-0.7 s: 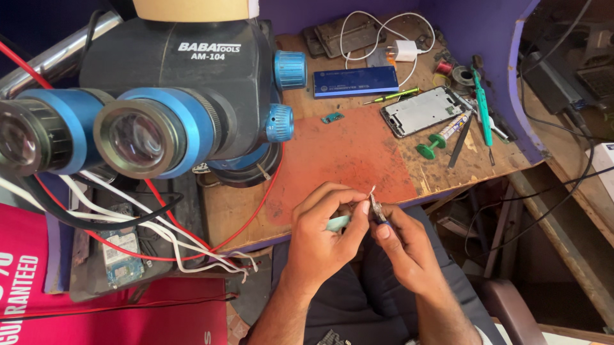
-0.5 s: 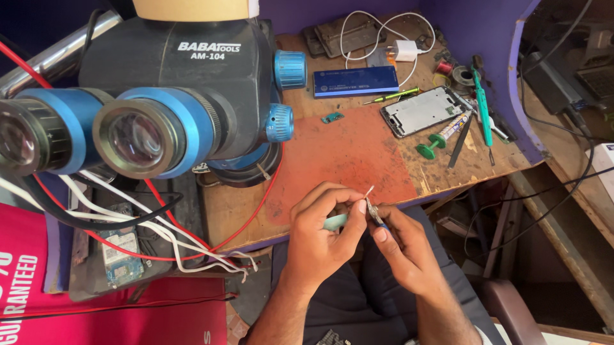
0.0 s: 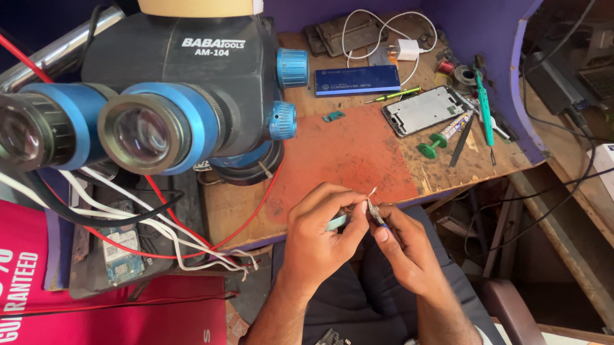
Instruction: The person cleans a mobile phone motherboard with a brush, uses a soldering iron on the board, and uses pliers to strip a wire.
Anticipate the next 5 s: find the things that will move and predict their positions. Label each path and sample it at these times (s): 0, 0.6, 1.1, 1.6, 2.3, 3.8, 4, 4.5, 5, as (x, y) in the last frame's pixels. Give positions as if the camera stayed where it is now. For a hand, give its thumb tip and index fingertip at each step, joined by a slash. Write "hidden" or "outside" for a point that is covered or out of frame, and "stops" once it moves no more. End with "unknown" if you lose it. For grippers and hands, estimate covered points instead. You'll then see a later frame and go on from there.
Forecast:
blue-handled cutting pliers: (378, 218) (378, 217) (377, 217) (377, 221) (377, 220) (376, 208) (374, 207) (412, 192) (424, 208)
left hand: (363, 205)/(360, 197) (363, 206)/(360, 197) (362, 205)/(362, 198) (363, 207)/(364, 206) (364, 208)/(361, 200) (266, 174)/(258, 163) (277, 173)/(278, 162) (360, 191)/(359, 184) (384, 207)/(377, 205)
right hand: (378, 231)/(369, 219) (379, 229)/(368, 214) (383, 229)/(371, 235) (390, 230)/(363, 235) (384, 231)/(367, 232) (384, 217)/(368, 225) (383, 217)/(367, 224) (406, 202)/(399, 190) (392, 215)/(404, 197)

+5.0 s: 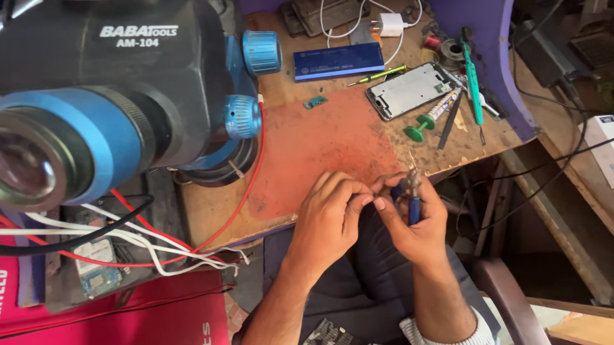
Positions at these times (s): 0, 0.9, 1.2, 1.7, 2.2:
blue-handled cutting pliers: (412, 195) (429, 207) (426, 202) (393, 215) (384, 223)
left hand: (368, 196)/(361, 193) (383, 217)/(379, 214) (381, 219)/(379, 210) (366, 210)/(361, 212) (366, 212)/(358, 208)
right hand: (378, 202)/(390, 183) (393, 212)/(405, 195) (392, 212)/(403, 193) (386, 229)/(381, 200) (379, 238)/(375, 209)

